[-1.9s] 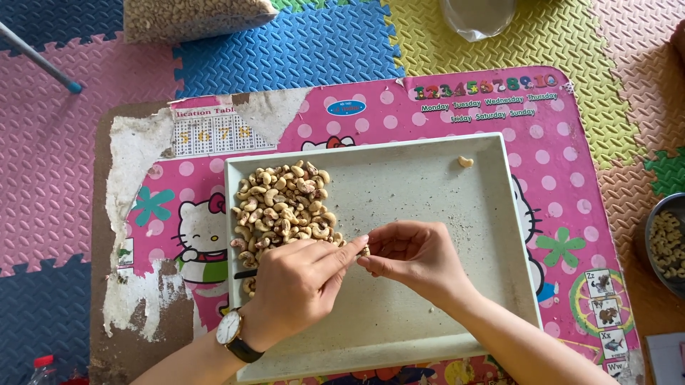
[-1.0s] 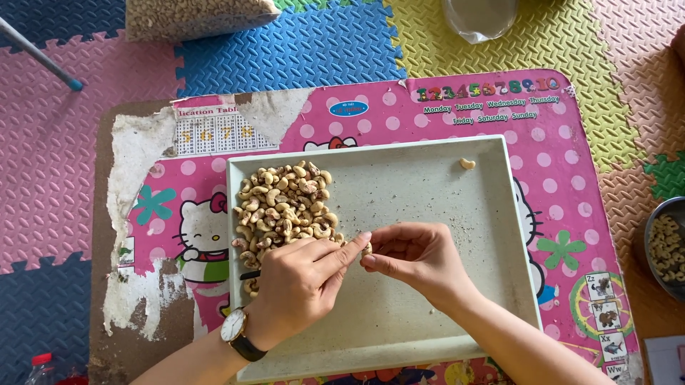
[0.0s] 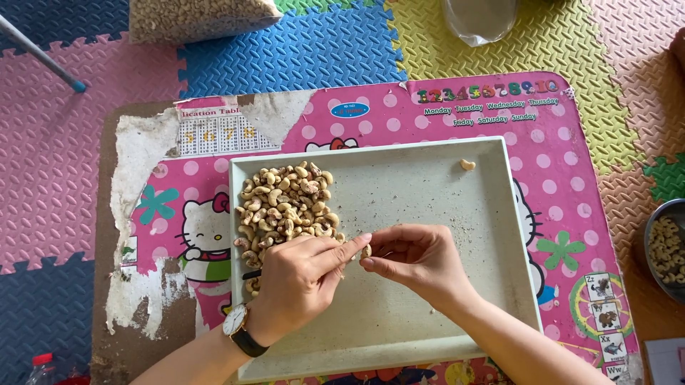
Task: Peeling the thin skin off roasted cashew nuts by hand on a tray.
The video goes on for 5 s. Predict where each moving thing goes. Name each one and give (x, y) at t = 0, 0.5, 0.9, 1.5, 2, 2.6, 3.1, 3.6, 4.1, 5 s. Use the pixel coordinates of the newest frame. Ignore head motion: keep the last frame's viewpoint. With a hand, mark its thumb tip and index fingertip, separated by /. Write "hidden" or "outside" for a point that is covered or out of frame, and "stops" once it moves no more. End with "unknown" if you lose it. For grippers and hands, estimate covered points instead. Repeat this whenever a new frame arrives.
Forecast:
left hand: (340, 265)/(369, 237) (340, 264)/(368, 237) (346, 262)/(368, 237) (341, 266)/(367, 239) (341, 265)/(368, 240) (338, 265)/(367, 237) (339, 264)/(365, 236) (336, 254)/(359, 231) (347, 260)/(364, 232) (353, 261)/(370, 227)
right hand: (369, 269)/(367, 243) (369, 269)/(366, 243) (369, 268)/(365, 244) (370, 270)/(365, 246) (368, 271)/(365, 245) (369, 271)/(366, 245) (370, 270)/(365, 246) (370, 268)/(364, 246) (372, 265)/(367, 245) (380, 248)/(365, 238)

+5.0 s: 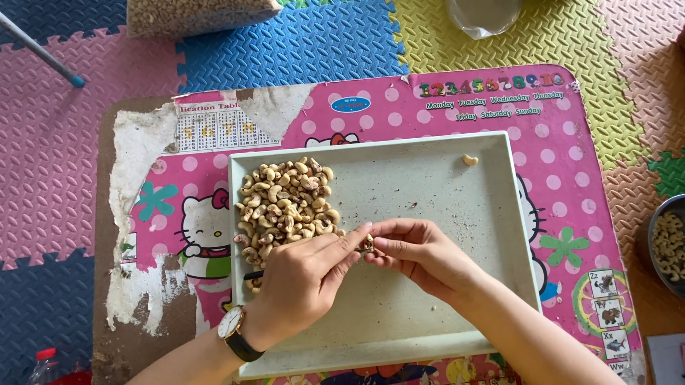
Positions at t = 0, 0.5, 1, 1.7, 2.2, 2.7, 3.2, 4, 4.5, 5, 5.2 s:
small black-handled peeling knife: (254, 276) (248, 275) (244, 272) (242, 297) (230, 345) (228, 344) (221, 347) (227, 347) (234, 341) (235, 337) (233, 335)
roasted cashew nut: (367, 243) (370, 246) (370, 248) (371, 250) (358, 298) (359, 305) (374, 298) (371, 305) (363, 306) stops
left hand: (353, 257)/(370, 223) (351, 260)/(372, 228) (345, 256)/(371, 224) (341, 270)/(358, 233) (338, 321)/(358, 286) (335, 325)/(357, 291) (329, 327)/(352, 295) (324, 334)/(351, 294) (332, 326)/(357, 290) (326, 330)/(361, 295) (328, 322)/(357, 294)
right hand: (380, 244)/(366, 234) (382, 248)/(370, 236) (381, 249)/(369, 238) (384, 256)/(371, 238) (368, 301)/(354, 284) (370, 306)/(359, 292) (390, 293)/(378, 285) (381, 298)/(366, 287) (375, 308)/(360, 292) stops

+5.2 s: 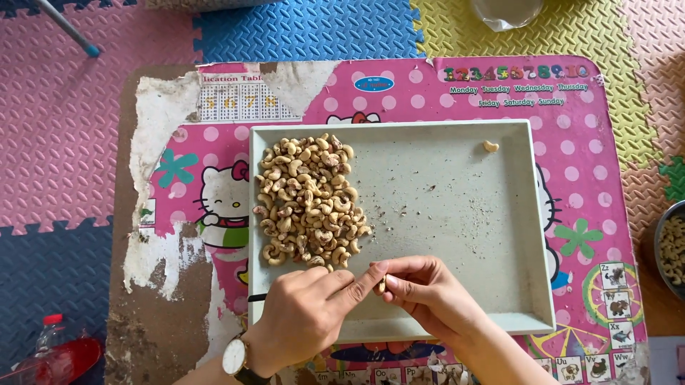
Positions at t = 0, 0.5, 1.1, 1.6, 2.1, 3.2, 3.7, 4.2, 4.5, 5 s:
small black-handled peeling knife: (257, 297) (257, 296) (255, 303) (265, 313) (266, 313) (261, 310) (271, 316) (255, 315) (256, 313) (253, 306)
roasted cashew nut: (381, 284) (379, 283) (380, 277) (381, 274) (384, 272) (382, 264) (381, 264) (378, 268) (379, 270) (378, 277)
left hand: (347, 292)/(378, 264) (340, 297)/(380, 265) (340, 286)/(367, 253) (357, 296)/(379, 256) (353, 301)/(380, 264) (350, 282)/(375, 256) (346, 292)/(379, 254) (340, 287)/(366, 240) (350, 289)/(372, 248) (350, 293)/(375, 256)
right hand: (389, 284)/(377, 270) (388, 285)/(374, 272) (391, 284)/(378, 266) (391, 284)/(383, 259) (390, 284)/(390, 264) (385, 280)/(386, 259) (387, 278)/(385, 259) (388, 278)/(380, 259) (392, 277)/(378, 261) (391, 280)/(379, 268)

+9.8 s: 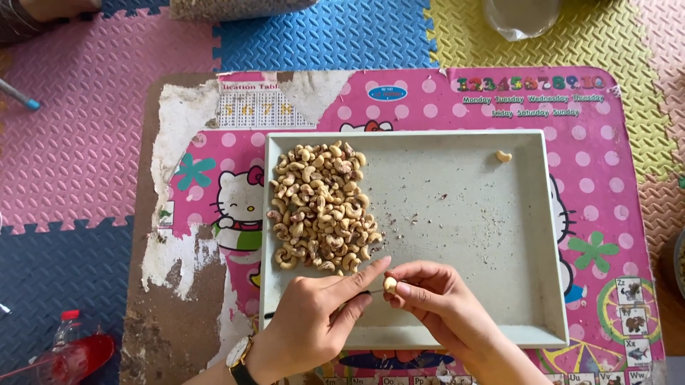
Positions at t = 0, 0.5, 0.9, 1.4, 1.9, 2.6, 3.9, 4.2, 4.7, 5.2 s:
small black-handled peeling knife: (270, 315) (271, 314) (272, 308) (268, 308) (267, 307) (265, 305) (346, 292) (329, 266) (321, 268) (314, 269)
roasted cashew nut: (390, 284) (393, 283) (392, 285) (399, 286) (396, 286) (396, 284) (410, 308) (446, 281) (489, 330) (628, 272)
left hand: (364, 303)/(389, 260) (368, 302)/(391, 263) (367, 304)/(393, 263) (360, 288)/(391, 262) (365, 296)/(388, 260) (363, 294)/(387, 260) (351, 282)/(339, 293) (338, 264)/(336, 263) (348, 262)/(348, 261) (332, 263)/(328, 274)
right hand: (401, 289)/(390, 279) (403, 286)/(388, 271) (405, 284)/(395, 276) (403, 281)/(394, 275) (404, 280)/(393, 274) (403, 283)/(389, 267) (389, 294)/(387, 276) (403, 244)/(410, 229) (418, 261)/(418, 246) (521, 207)/(526, 194)

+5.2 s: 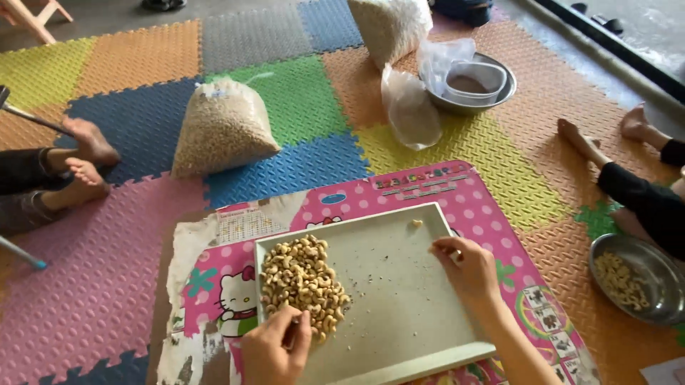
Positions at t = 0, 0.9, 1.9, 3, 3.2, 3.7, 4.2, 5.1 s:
small black-handled peeling knife: (292, 327) outside hidden (264, 382) (258, 382) (254, 377) (249, 368) (249, 367)
roasted cashew nut: (436, 249) (420, 249) stops
left hand: (305, 318)/(304, 331) (159, 384)/outside (285, 303)/(283, 302) (338, 340)/(346, 304) (334, 339)/(344, 302) (333, 341)/(346, 305) (323, 333)/(343, 304) (327, 335)/(345, 307)
right hand: (435, 252)/(436, 243) (554, 272)/(561, 305) (348, 239)/(342, 235) (360, 306)/(347, 299) (358, 309)/(343, 304) (362, 310)/(349, 304) (361, 309)/(346, 307) (365, 309)/(352, 304)

